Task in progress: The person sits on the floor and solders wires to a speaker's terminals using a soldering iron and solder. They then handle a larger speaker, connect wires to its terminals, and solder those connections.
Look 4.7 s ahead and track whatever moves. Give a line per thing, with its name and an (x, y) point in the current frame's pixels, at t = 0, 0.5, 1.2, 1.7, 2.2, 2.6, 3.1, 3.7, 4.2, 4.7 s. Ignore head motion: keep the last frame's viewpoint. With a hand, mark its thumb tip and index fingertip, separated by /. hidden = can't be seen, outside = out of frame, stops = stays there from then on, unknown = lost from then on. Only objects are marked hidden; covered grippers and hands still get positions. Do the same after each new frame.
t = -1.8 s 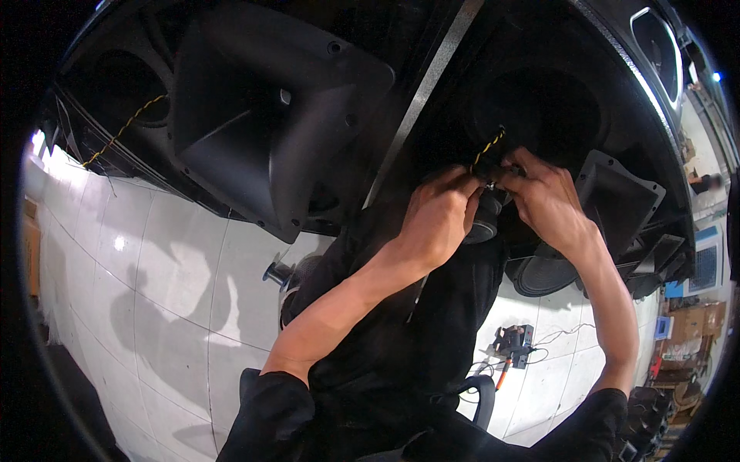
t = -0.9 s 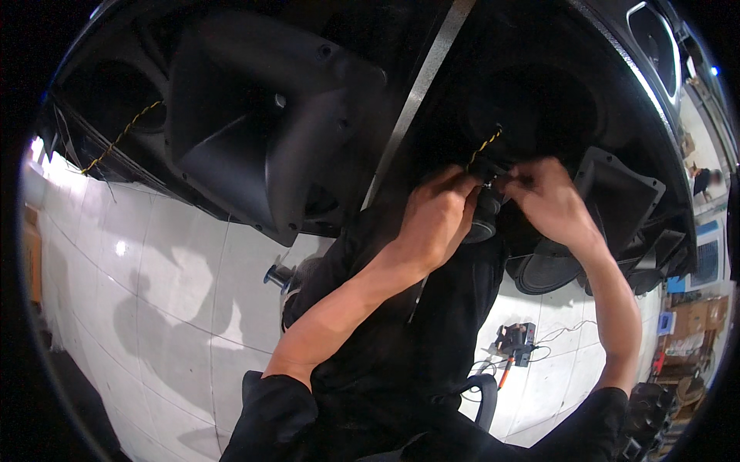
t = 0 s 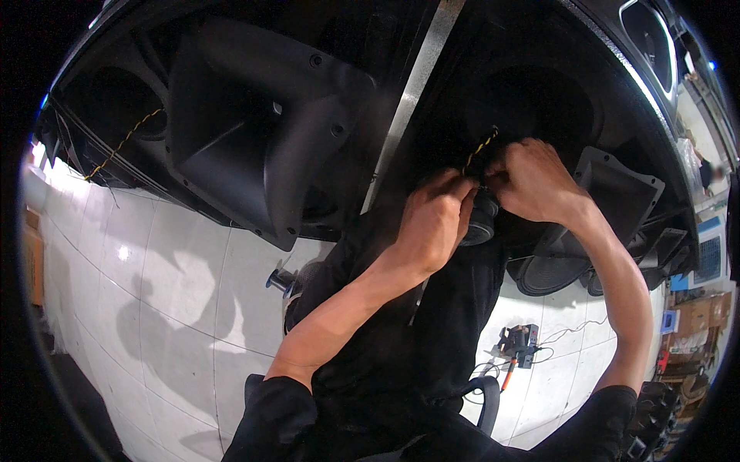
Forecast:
yellow and black twisted wire: (479, 148) (477, 148) (473, 149) (474, 144) (462, 163) (494, 159) (509, 151) stops
left hand: (468, 195)/(471, 184) (469, 194)/(473, 183) (466, 196)/(470, 184) (467, 191)/(473, 167) (458, 210)/(448, 186) (454, 203)/(458, 190) (457, 189)/(459, 177) (457, 181)/(458, 170) (452, 186)/(452, 174) (453, 188)/(453, 179)
right hand: (513, 183)/(499, 181) (501, 171)/(505, 175) (490, 185)/(493, 183) (490, 177)/(489, 192) (502, 199)/(502, 187) (488, 205)/(480, 187) (503, 201)/(501, 190) (491, 199)/(493, 184) (484, 201)/(487, 188) (479, 198)/(484, 187)

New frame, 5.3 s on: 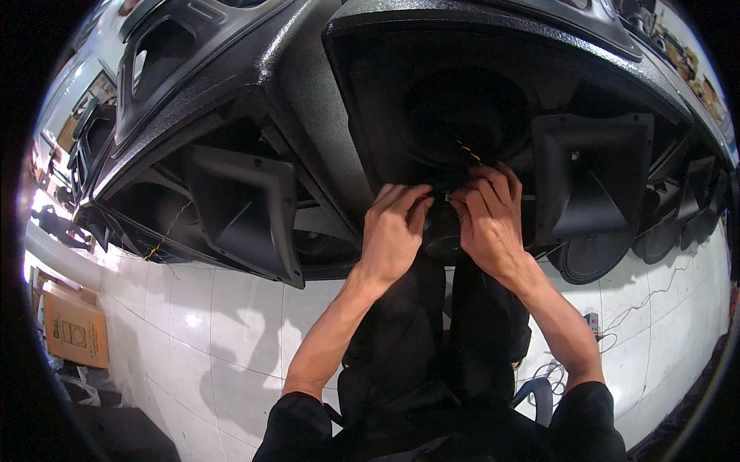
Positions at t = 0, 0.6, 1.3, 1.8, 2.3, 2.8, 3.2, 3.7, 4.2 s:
left hand: (425, 201)/(427, 186) (436, 205)/(438, 193) (445, 186)/(456, 173) (449, 184)/(448, 172) (443, 182)/(440, 172) (433, 194)/(451, 185) (435, 193)/(449, 182) (442, 194)/(453, 179) (433, 199)/(445, 178)

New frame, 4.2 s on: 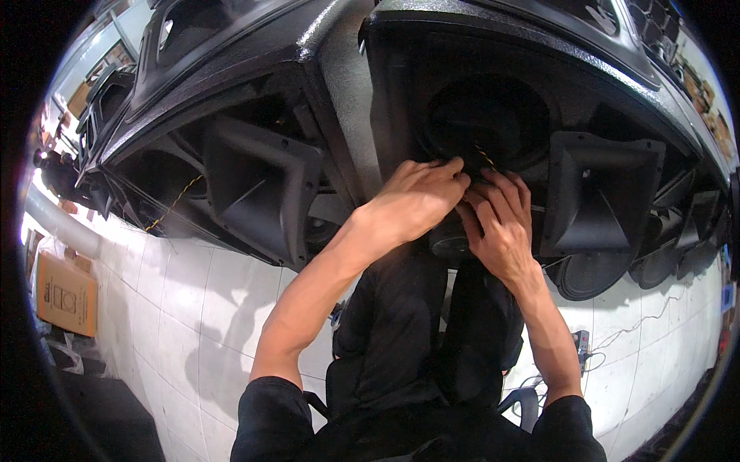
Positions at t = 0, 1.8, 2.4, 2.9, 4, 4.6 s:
orange and grey soldering iron: hidden hidden (563, 378) (571, 390) (596, 345) (527, 264)
blue spool of solder: (335, 313) hidden hidden (331, 315) (332, 320) (422, 218)
yellow and black twisted wire: (488, 159) (485, 178) stops
left hand: (444, 199)/(458, 180) (398, 225)/(401, 208) (342, 276)/(342, 260) (315, 310)/(319, 315) (321, 320)/(319, 305) (392, 214)/(385, 199)
right hand: (467, 207)/(469, 194) (564, 349)/(572, 338) (558, 399)/(559, 383) (565, 400)/(565, 390) (607, 370)/(614, 353) (546, 292)/(538, 267)

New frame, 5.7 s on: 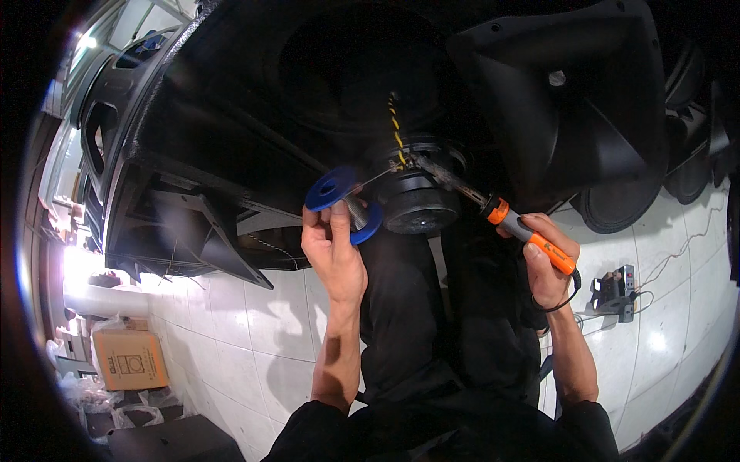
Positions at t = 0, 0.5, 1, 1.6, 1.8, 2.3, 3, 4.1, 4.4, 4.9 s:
blue spool of solder: (345, 206) (346, 206) (348, 205) (348, 205) (349, 205) (351, 205) (350, 205) (339, 211) (334, 218) (337, 219)
left hand: (335, 205)/(339, 186) (337, 204)/(341, 188) (340, 204)/(341, 186) (343, 204)/(341, 187) (343, 204)/(343, 186) (345, 206)/(344, 188) (349, 204)/(344, 189) (341, 210)/(330, 195) (332, 218)/(324, 203) (331, 222)/(326, 205)

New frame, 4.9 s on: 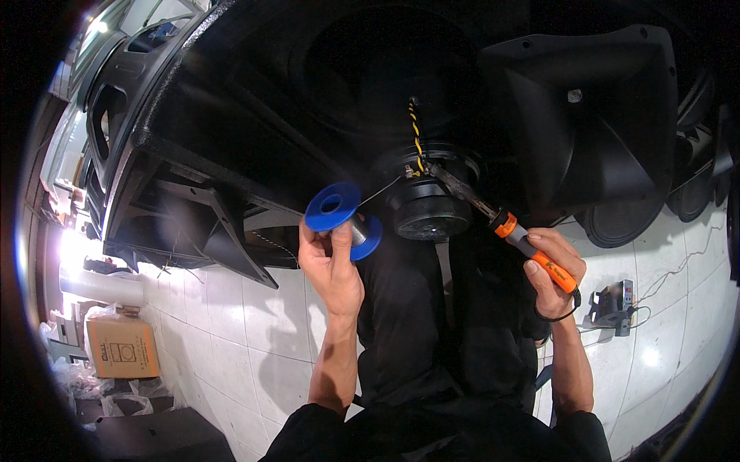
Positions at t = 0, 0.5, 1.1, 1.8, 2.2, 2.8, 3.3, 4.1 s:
orange and grey soldering iron: (510, 229) (513, 230) (545, 249) (548, 274) (577, 283) (632, 293) (622, 292) (536, 228)
blue spool of solder: (345, 221) (345, 224) (345, 237) (342, 244) (367, 250) (480, 231) (479, 221) (355, 242)
yellow and black twisted wire: (417, 136) (417, 136) (417, 136) (417, 136) (417, 136) (444, 130) (446, 128) (414, 130)
left hand: (339, 224)/(334, 206) (342, 225)/(337, 211) (345, 236)/(337, 221) (318, 242)/(335, 225) (397, 248)/(385, 213) (497, 257)/(465, 200) (497, 250)/(458, 183) (359, 235)/(371, 224)
right hand: (526, 267)/(524, 238) (528, 271)/(529, 240) (555, 294)/(562, 261) (560, 321)/(567, 284) (582, 341)/(597, 296) (620, 370)/(647, 321) (612, 371)/(638, 324) (559, 303)/(571, 251)

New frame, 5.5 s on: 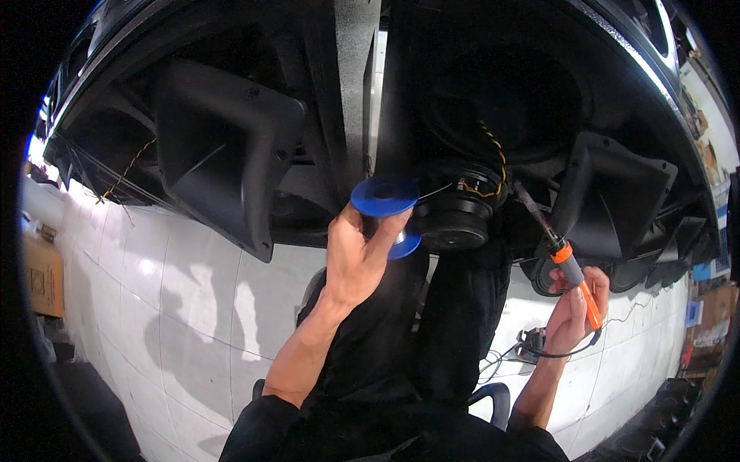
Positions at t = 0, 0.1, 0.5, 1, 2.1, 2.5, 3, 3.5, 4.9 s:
orange and grey soldering iron: (563, 255) (562, 246) (574, 221) (567, 209) (562, 204) stops
blue spool of solder: (388, 216) (389, 215) (398, 214) (402, 212) (405, 210) (407, 208) (407, 207) (404, 207) (396, 212)
left hand: (405, 211)/(400, 203) (406, 210)/(401, 202) (413, 206)/(413, 199) (419, 205)/(413, 202) (415, 200)/(416, 201) (417, 198)/(418, 203) (416, 198)/(418, 199) (415, 199)/(418, 200) (408, 199)/(410, 199)
right hand: (577, 289)/(582, 266) (577, 279)/(581, 258) (595, 248)/(594, 221) (594, 232)/(589, 208) (596, 217)/(585, 194) (595, 219)/(585, 196) (591, 224)/(585, 197) (590, 226)/(584, 197) (585, 232)/(582, 204)

